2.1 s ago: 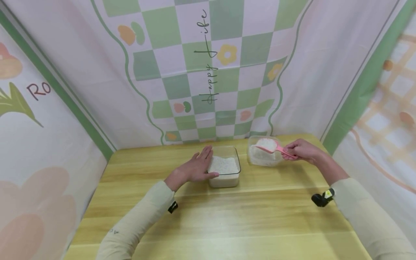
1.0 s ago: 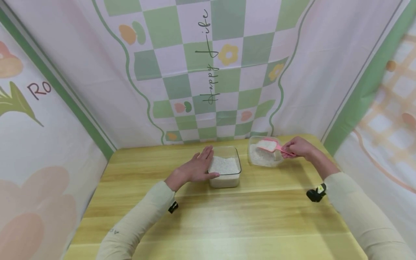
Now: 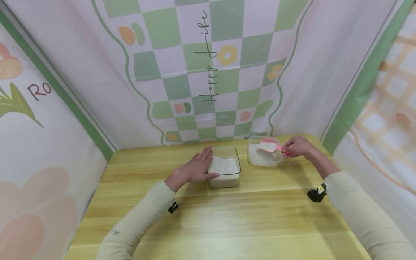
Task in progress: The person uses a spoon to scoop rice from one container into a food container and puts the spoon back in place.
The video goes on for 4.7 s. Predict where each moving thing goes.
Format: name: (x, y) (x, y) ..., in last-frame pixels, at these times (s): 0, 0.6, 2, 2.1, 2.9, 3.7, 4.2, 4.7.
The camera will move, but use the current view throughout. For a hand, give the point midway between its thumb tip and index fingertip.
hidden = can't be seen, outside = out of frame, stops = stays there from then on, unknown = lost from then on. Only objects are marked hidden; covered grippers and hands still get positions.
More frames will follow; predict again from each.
pink plastic scoop: (274, 147) (274, 147) (274, 149) (274, 149) (276, 150) (278, 149) (273, 147) (262, 147)
right hand: (291, 151) (291, 151) (293, 153) (294, 154) (296, 155) (300, 152) (294, 152) (283, 152)

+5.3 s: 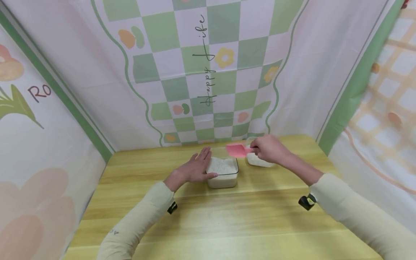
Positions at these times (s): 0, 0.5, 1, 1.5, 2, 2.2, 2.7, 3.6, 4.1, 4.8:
pink plastic scoop: (240, 151) (229, 153) (218, 156) (217, 158) (220, 160) (220, 161) (224, 161) (227, 161) (229, 159) (235, 155)
right hand: (262, 151) (253, 153) (235, 154) (231, 155) (235, 155) (236, 159) (239, 160) (246, 162) (249, 161) (254, 158)

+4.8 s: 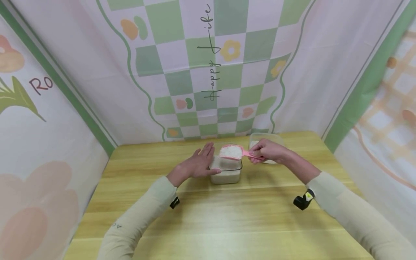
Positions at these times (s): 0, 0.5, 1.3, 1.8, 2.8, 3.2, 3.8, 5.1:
pink plastic scoop: (239, 152) (247, 150) (272, 145) (278, 146) stops
right hand: (258, 156) (268, 155) (291, 151) (298, 150) (297, 150) (298, 149) stops

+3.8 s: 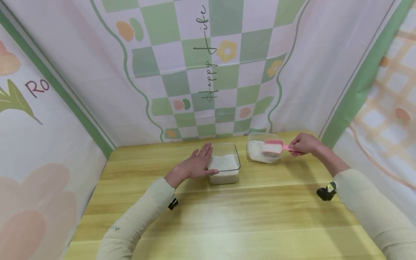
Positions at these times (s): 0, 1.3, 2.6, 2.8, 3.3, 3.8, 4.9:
pink plastic scoop: (278, 147) (278, 147) (255, 142) (248, 145) (232, 150) (225, 156) (222, 160)
right hand: (298, 149) (298, 149) (276, 144) (270, 145) (253, 148) (238, 150) (237, 159)

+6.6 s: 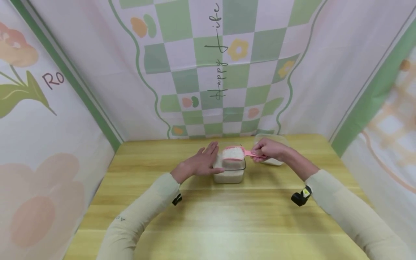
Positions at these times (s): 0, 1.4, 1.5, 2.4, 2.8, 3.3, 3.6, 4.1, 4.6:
pink plastic scoop: (240, 153) (268, 148) (271, 149) (288, 145) stops
right hand: (261, 156) (290, 154) (293, 154) (310, 151) (311, 148) (307, 147) (306, 147) (308, 147) (310, 147)

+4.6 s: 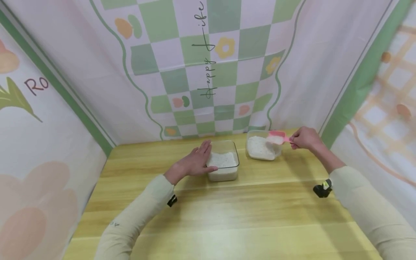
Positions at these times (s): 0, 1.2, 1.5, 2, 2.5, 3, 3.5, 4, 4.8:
pink plastic scoop: (280, 138) (281, 141) (275, 139) (244, 140) (223, 147) (218, 151) (221, 155) (223, 154) (229, 151)
right hand: (300, 141) (301, 144) (297, 141) (267, 141) (244, 144) (235, 148) (237, 154) (238, 154) (248, 150)

